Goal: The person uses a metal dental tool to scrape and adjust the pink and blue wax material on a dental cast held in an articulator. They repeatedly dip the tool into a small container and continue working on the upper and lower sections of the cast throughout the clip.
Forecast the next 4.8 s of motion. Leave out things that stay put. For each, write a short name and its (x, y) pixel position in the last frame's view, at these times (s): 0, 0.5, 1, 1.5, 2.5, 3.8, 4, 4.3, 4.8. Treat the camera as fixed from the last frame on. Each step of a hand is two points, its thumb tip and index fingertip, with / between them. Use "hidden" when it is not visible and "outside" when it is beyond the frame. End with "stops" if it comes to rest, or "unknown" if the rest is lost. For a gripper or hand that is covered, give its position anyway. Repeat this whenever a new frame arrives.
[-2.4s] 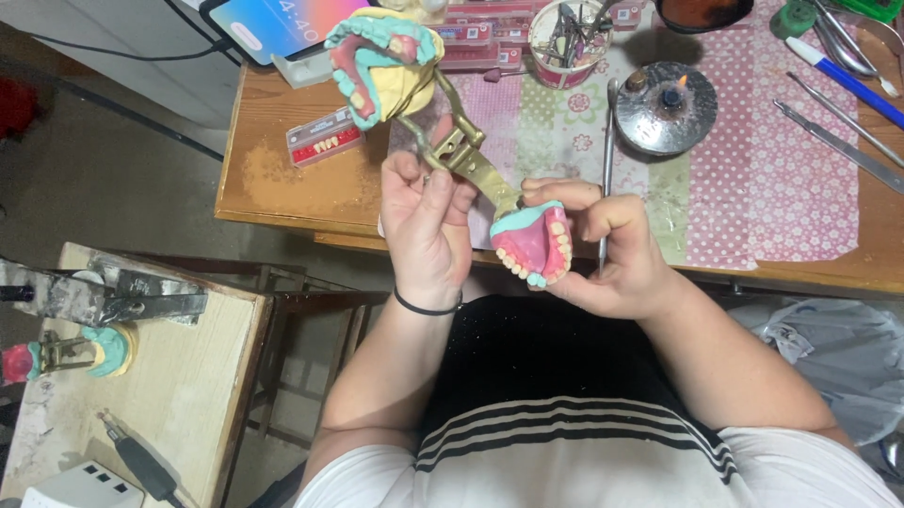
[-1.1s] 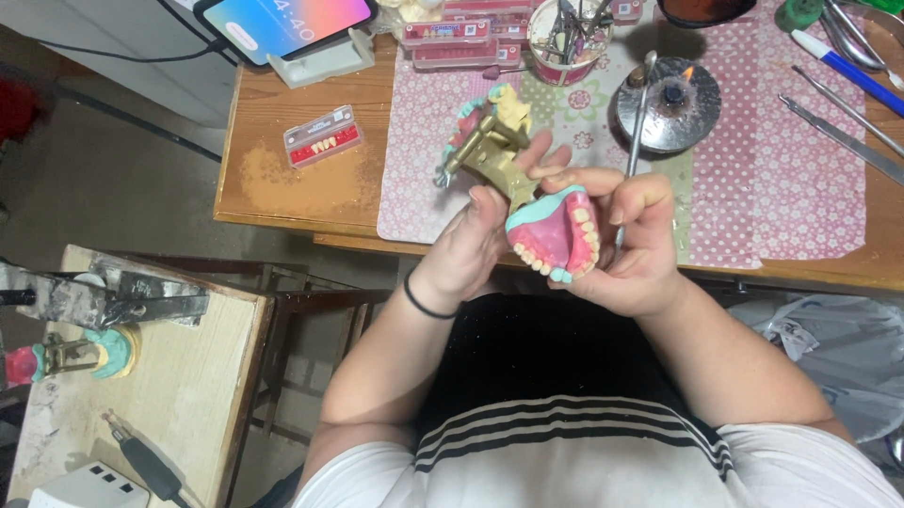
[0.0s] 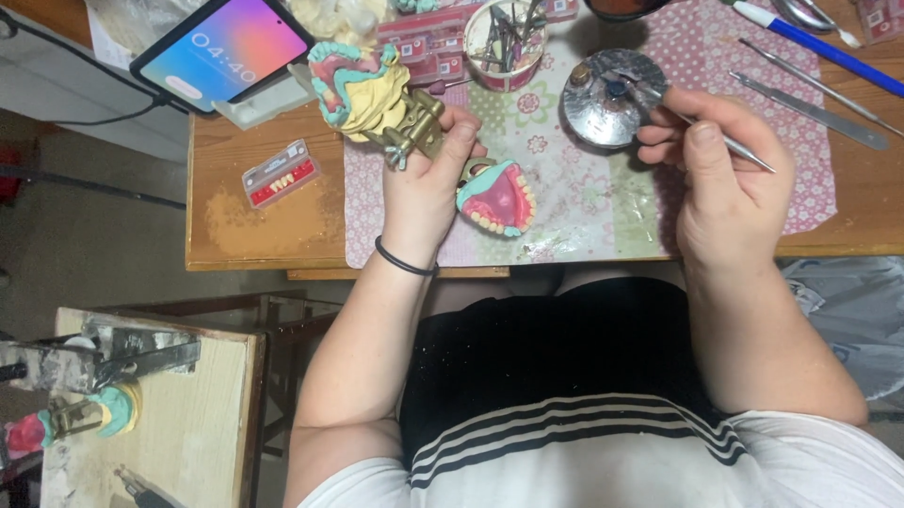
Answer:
metal wax spatula: (699, 127) (624, 224) (596, 277) (589, 280) (580, 278) (604, 258) (605, 251) (607, 242) (602, 227)
left hand: (467, 125)/(469, 130) (479, 136)/(480, 149) (478, 140)/(472, 149) (474, 139)/(469, 144) stops
right hand: (692, 123)/(676, 98) (613, 226)/(618, 221) (578, 277)/(599, 283) (572, 281)/(592, 294) (555, 265)/(593, 289) (577, 255)/(603, 267) (574, 251)/(613, 261) (573, 250)/(608, 253) (552, 232)/(592, 241)

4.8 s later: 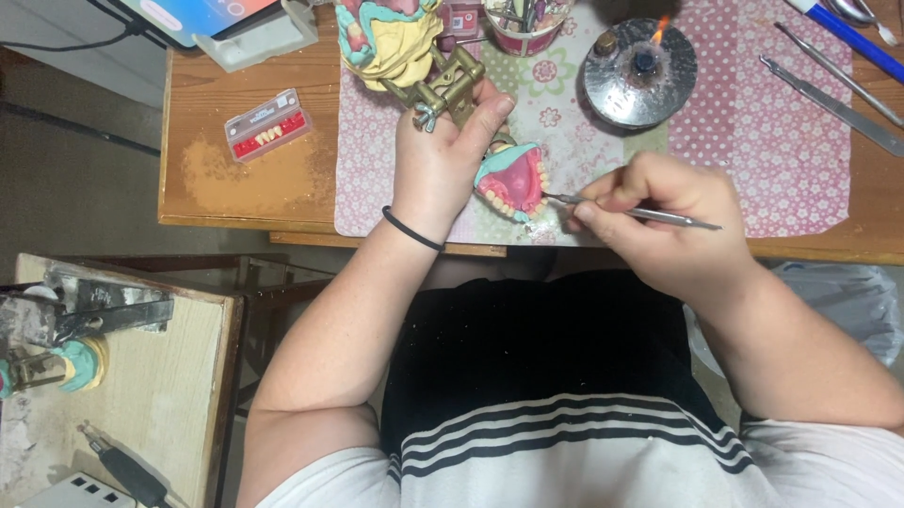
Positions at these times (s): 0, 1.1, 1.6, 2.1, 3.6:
metal wax spatula: (633, 212) (647, 222) (637, 220) (644, 183) (554, 187)
right hand: (578, 212)/(621, 226) (602, 209)/(633, 214) (596, 206)/(627, 225) (590, 179)/(628, 194) (535, 175)/(548, 183)

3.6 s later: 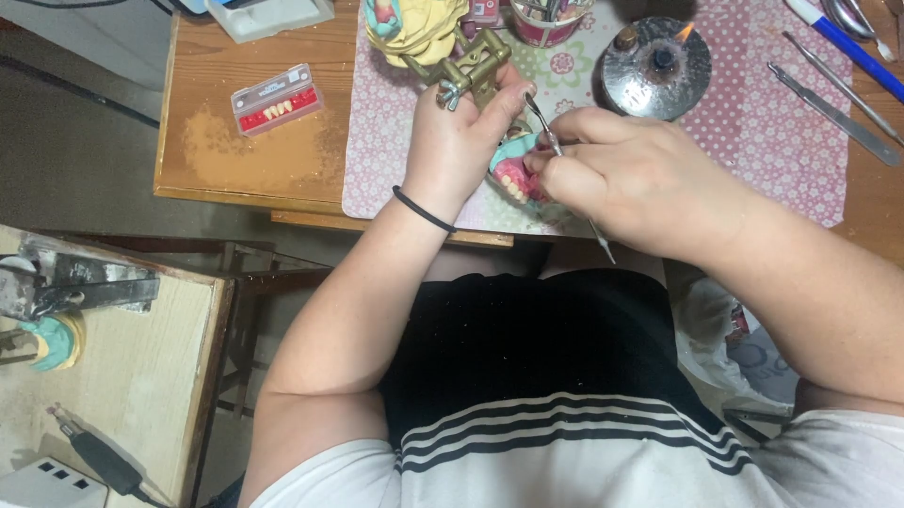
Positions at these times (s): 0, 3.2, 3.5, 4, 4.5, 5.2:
brass articulator with dental casts: (473, 68) (466, 68) (465, 74) (455, 111) stops
metal wax spatula: (569, 178) hidden (766, 145) (739, 113) (606, 229) (578, 238)
left hand: (522, 84)/(516, 92) (522, 74)/(521, 85) (520, 77)/(519, 86) (513, 128)/(504, 106) (521, 124)/(502, 112) (534, 119)/(517, 113)

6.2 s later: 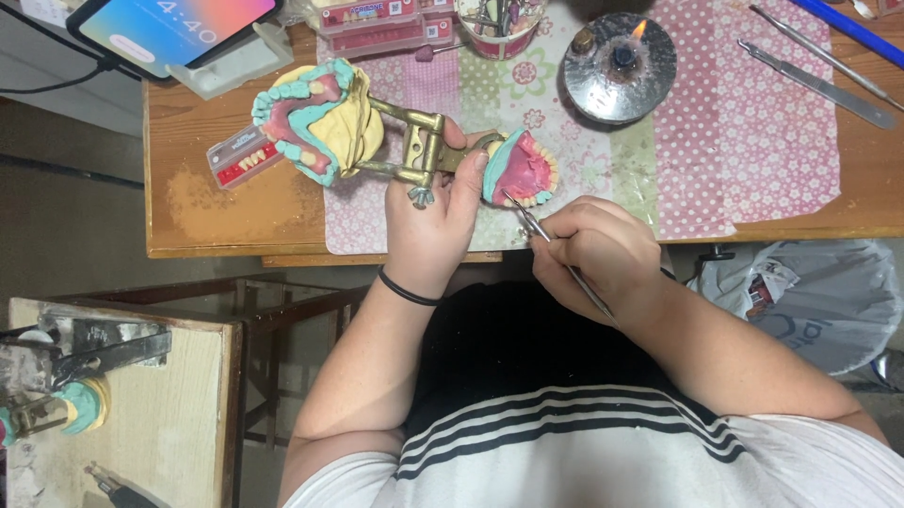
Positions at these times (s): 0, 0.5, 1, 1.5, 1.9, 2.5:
metal wax spatula: (559, 257) (564, 256) (571, 255) (573, 252) (576, 252) (586, 247)
right hand: (539, 238)/(554, 259) (538, 232)/(558, 255) (538, 230)/(564, 257) (542, 229)/(571, 258) (547, 228)/(574, 257) (558, 220)/(587, 252)

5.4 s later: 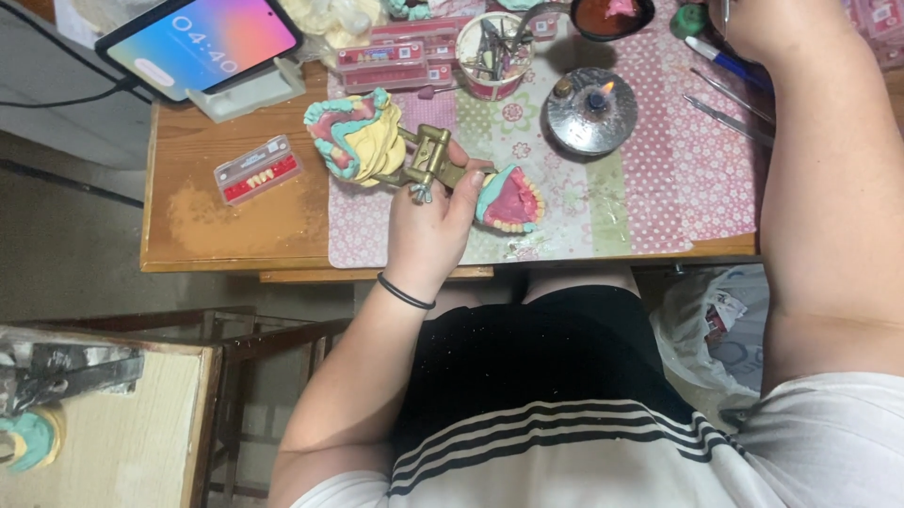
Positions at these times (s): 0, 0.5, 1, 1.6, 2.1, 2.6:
left hand: (476, 172)/(464, 160) (473, 172)/(462, 161) (472, 173)/(469, 163) (473, 173)/(469, 162) (470, 174)/(480, 170) (470, 173)/(472, 164)

